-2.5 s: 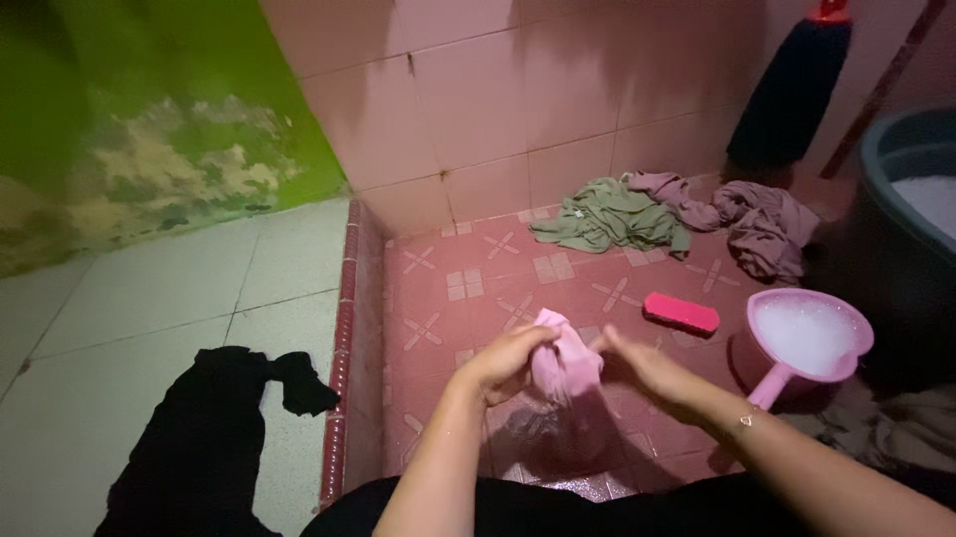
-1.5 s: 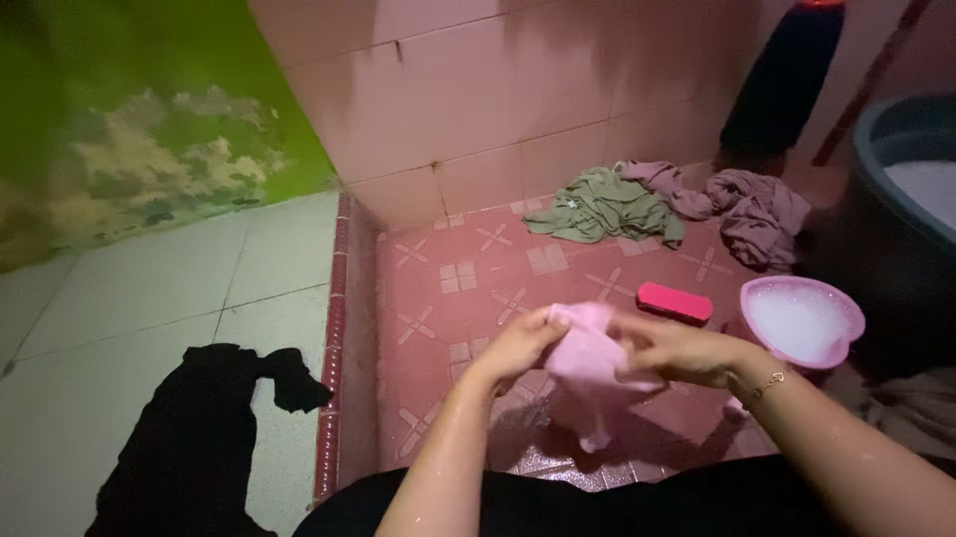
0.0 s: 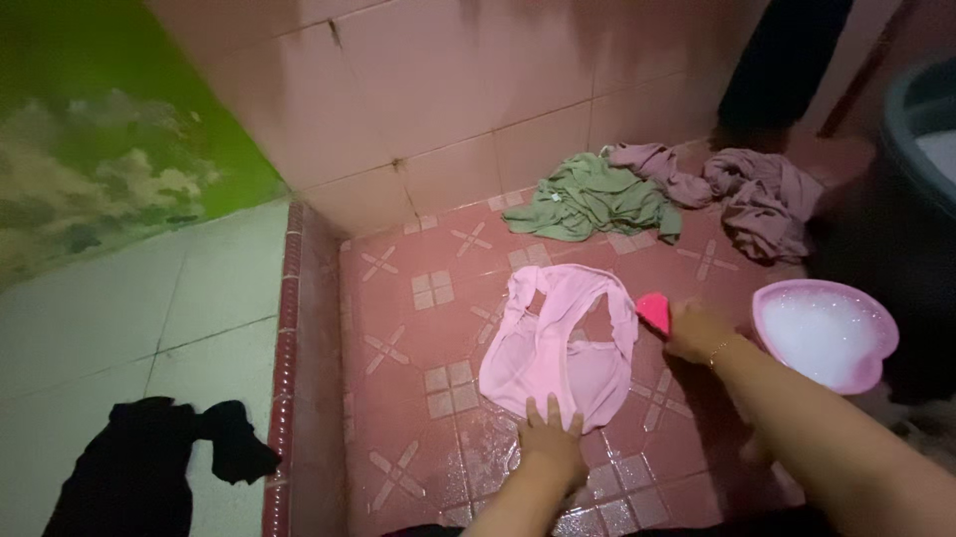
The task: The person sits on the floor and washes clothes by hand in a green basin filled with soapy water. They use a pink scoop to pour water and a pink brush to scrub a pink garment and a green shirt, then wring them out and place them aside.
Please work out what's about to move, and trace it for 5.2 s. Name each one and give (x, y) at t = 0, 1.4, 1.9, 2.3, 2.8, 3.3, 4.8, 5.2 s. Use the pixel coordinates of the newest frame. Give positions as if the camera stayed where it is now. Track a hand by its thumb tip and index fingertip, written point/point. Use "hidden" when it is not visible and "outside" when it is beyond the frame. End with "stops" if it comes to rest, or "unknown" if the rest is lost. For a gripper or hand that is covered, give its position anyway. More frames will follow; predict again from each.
pink scrub brush: (660, 315) (837, 269) (569, 320) (542, 312) (514, 369) (538, 325) (517, 360) (514, 343)
left hand: (578, 465)/(576, 413) (572, 446)/(574, 398) (567, 447)/(561, 411) (555, 463)/(556, 420) (556, 456)/(555, 419) (566, 452)/(563, 420) (562, 430)/(543, 410) (553, 444)/(564, 410)
right hand: (665, 346)/(673, 310) (810, 304)/(818, 272) (578, 346)/(579, 314) (540, 344)/(531, 313) (509, 372)/(524, 353) (521, 363)/(524, 338) (519, 365)/(534, 346) (512, 363)/(529, 348)

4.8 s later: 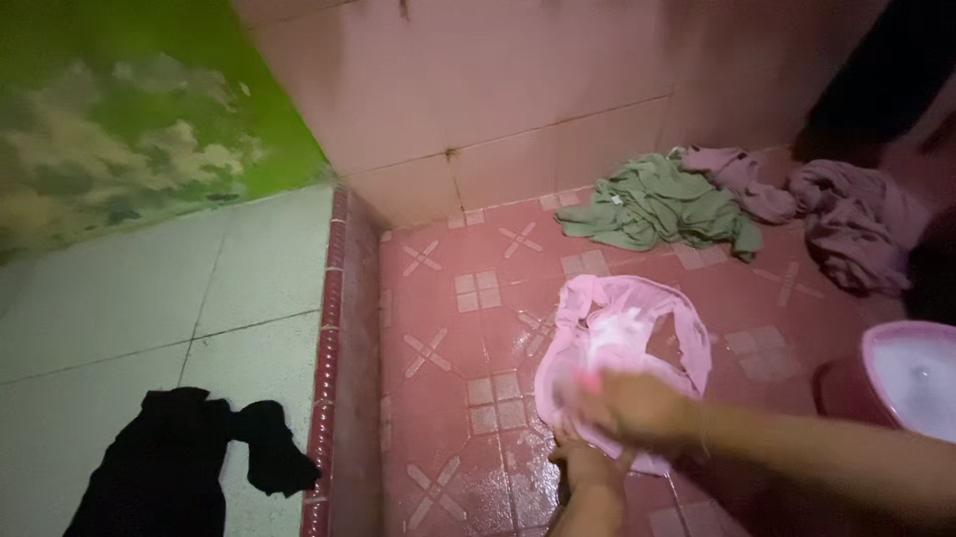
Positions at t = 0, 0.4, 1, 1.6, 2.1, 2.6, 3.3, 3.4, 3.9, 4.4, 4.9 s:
pink underwear: (621, 358) (622, 353) (629, 359) (624, 349) (624, 377) (621, 370) (630, 378) (637, 366) (631, 364) (674, 353) (669, 450)
pink scrub brush: (592, 385) (595, 369) (597, 404) (607, 373) (626, 332) (647, 315) (626, 353) (615, 402) (722, 302) (801, 344) (801, 344)
left hand: (628, 459)/(607, 435) (620, 473)/(631, 438) (633, 463)/(627, 445) (617, 479)/(626, 434) (634, 462)/(604, 437) (638, 464)/(602, 443) (647, 462)/(601, 450) (644, 464)/(614, 444) (608, 439)/(583, 409) (632, 383)/(639, 392) (641, 411)/(672, 408)
right hand: (589, 388)/(603, 368) (585, 387)/(601, 371) (595, 416)/(593, 388) (620, 404)/(584, 380) (608, 348)/(638, 342) (616, 338)/(627, 319) (624, 345)/(642, 341) (608, 373)/(629, 370) (715, 298)/(728, 284) (680, 399)/(664, 382) (682, 419)/(669, 366)

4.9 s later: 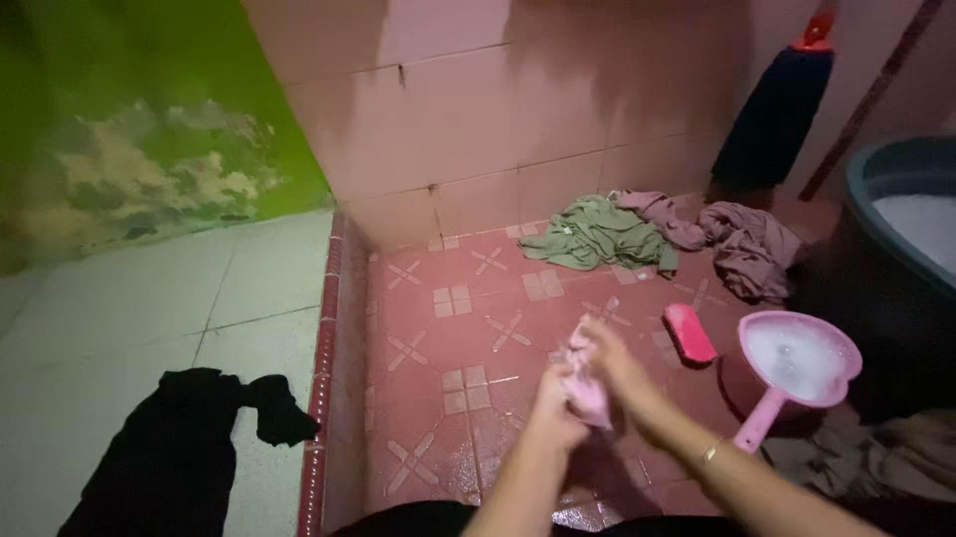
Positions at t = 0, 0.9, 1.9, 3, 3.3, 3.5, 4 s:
pink underwear: (586, 388) (578, 402) (896, 204) hidden hidden hidden hidden
green shirt: (600, 236) (600, 236) (600, 236) (600, 236) (617, 223) (625, 235) (609, 358)
left hand: (569, 367)/(594, 365) (564, 364)/(586, 365) (586, 352)/(608, 352) (559, 374)/(534, 333) (556, 374)/(529, 334) (558, 377)/(533, 336) (580, 394)/(565, 364)
right hand: (587, 350)/(582, 316) (570, 398)/(563, 379) outside/(932, 211) (642, 251)/(644, 245) (644, 269)/(647, 269) (639, 311)/(635, 312) (575, 449)/(586, 450)

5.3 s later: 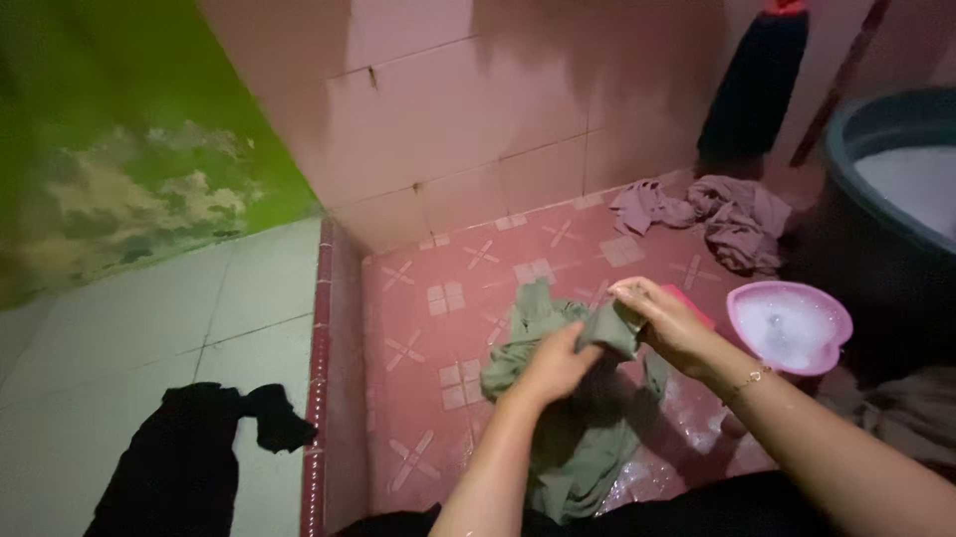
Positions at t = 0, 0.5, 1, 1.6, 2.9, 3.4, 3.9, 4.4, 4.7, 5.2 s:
pink scrub brush: (690, 307) (690, 307) (690, 307) (690, 307) (690, 307) (663, 292) (655, 272) (732, 302) (692, 294) (593, 277)
green shirt: (575, 395) (560, 366) (531, 319) (489, 191) (514, 307) (514, 316) (506, 308) (508, 306) stops
left hand: (596, 350)/(589, 326) (513, 278)/(515, 260) (397, 296)/(407, 276) (234, 164)/(221, 134) (539, 407)/(549, 359) (536, 449)/(552, 417) (572, 421)/(585, 378) (572, 428)/(590, 398) (571, 414)/(582, 388) (542, 412)/(541, 401)
right hand: (619, 294)/(611, 296) (598, 332)/(586, 330) (659, 255)/(647, 238) outside (627, 354)/(627, 345) (659, 303)/(679, 296) (663, 277)/(664, 294) (724, 301)/(736, 310) (735, 318)/(744, 330) (591, 283)/(598, 299)

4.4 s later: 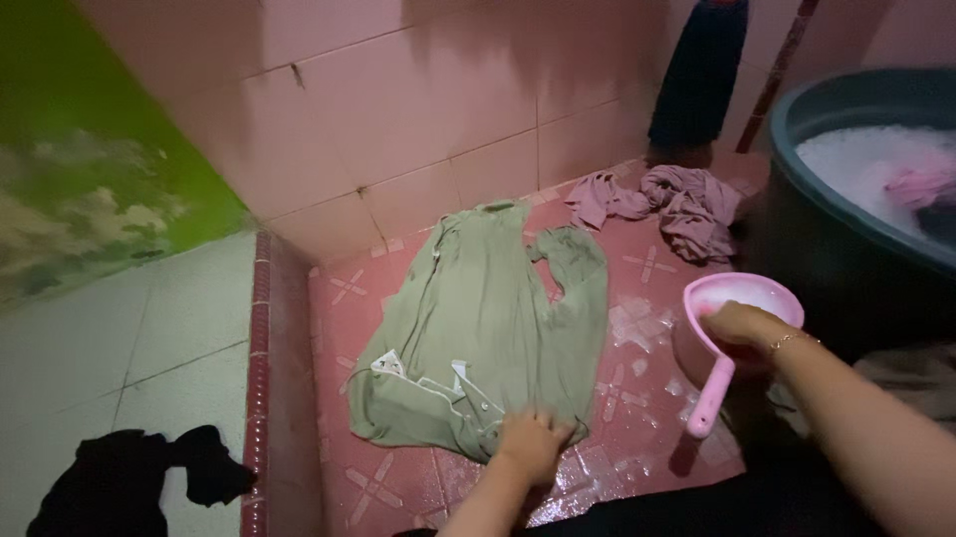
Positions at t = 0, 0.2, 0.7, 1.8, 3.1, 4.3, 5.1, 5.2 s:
pink scrub brush: (708, 312) (669, 308) (564, 297) (467, 354) (448, 324) (487, 284) (648, 269) (638, 239)
green shirt: (478, 328) (478, 324) (476, 320) (460, 321) (461, 319) (452, 322) (462, 337) (458, 333)
left hand: (552, 463)/(569, 427) (550, 447)/(560, 416) (519, 447)/(518, 433) (497, 451)/(493, 455) (489, 472)/(478, 466) (486, 488)/(473, 479) (521, 474)/(516, 462) (528, 490)/(524, 478)
right hand: (700, 312)/(712, 319) (712, 327)/(721, 339) (564, 305)/(573, 321) (470, 375)/(475, 372) (456, 342)/(459, 342) (492, 303)/(504, 295) (656, 246)/(648, 254) (637, 221)/(633, 229)

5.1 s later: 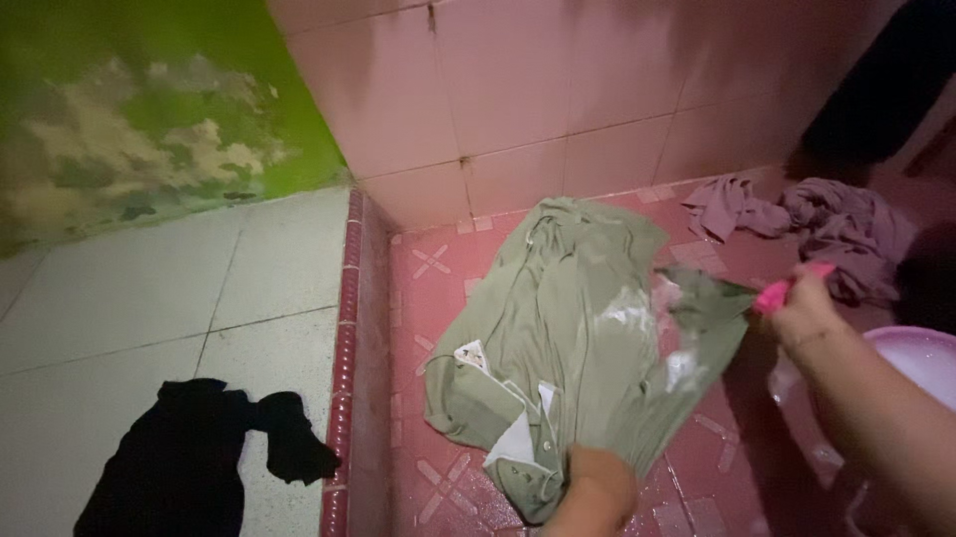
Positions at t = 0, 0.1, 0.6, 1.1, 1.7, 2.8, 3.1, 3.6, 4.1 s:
pink scrub brush: (789, 289) (784, 256) (606, 274) (569, 314) (582, 327) (570, 320) (575, 324) (595, 304) (575, 327)
green shirt: (560, 343) (559, 340) (539, 336) (514, 325) (528, 328) stops
left hand: (630, 503)/(620, 487) (639, 522)/(631, 505) (576, 467)/(566, 443) (527, 516)/(520, 489) (561, 490)/(562, 451) (562, 479)/(560, 445) (567, 468)/(560, 443) (554, 475)/(560, 443) (554, 466)/(558, 442)
right hand: (795, 262)/(784, 271) (777, 233)/(771, 242) (601, 272)/(602, 273) (562, 324)/(566, 321) (579, 341)/(576, 342) (568, 340)/(578, 334) (563, 339)/(567, 330) (581, 310)/(583, 303) (565, 340)/(570, 329)

